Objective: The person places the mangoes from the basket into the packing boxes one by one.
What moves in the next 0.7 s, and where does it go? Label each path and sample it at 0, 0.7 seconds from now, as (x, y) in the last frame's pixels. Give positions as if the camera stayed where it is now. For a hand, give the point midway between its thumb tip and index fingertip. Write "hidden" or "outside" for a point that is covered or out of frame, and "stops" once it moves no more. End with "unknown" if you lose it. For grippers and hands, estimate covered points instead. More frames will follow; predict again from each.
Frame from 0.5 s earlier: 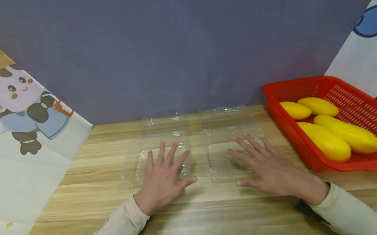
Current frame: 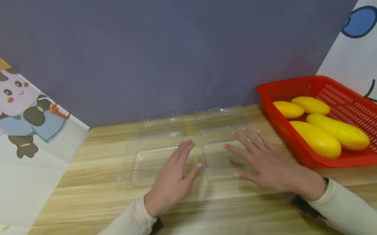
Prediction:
left hand: (200, 154) (203, 146)
right hand: (233, 161) (296, 109)

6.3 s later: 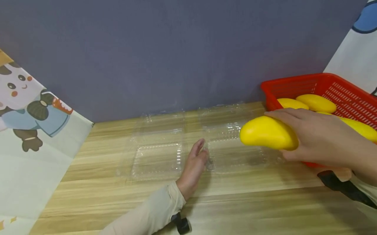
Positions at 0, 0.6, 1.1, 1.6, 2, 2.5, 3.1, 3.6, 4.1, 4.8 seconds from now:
large curved yellow mango: (269, 133) (234, 147) (232, 150) (232, 153) (231, 150) (229, 151) (225, 151) stops
right hand: (277, 134) (240, 144) (238, 148) (233, 151) (241, 145) (238, 145) (234, 143) (233, 143) (234, 143) (231, 146)

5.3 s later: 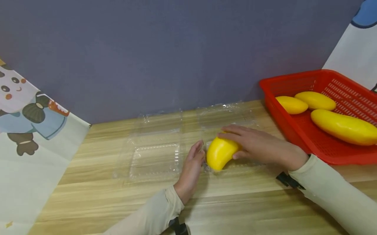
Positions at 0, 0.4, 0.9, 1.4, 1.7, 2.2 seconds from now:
right hand: (229, 147) (229, 147) (229, 148) (228, 148) (230, 143) (252, 109)

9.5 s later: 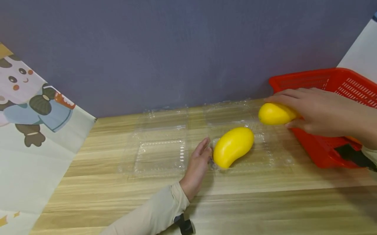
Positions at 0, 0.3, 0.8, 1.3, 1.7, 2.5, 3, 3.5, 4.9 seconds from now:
small yellow mango: hidden (274, 124) (264, 142) (263, 147) (262, 150) (263, 153) (263, 154) (262, 154) (265, 156)

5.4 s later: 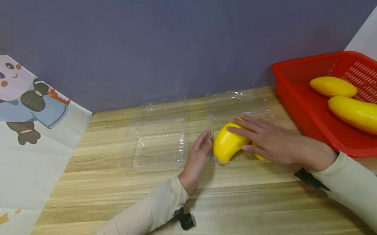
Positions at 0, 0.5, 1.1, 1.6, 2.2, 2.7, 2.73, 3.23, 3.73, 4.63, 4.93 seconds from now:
right hand: (238, 140) (235, 140) (234, 141) (233, 143) (233, 142) (234, 141) (235, 142) (245, 119) (255, 93) (258, 98) (262, 96)

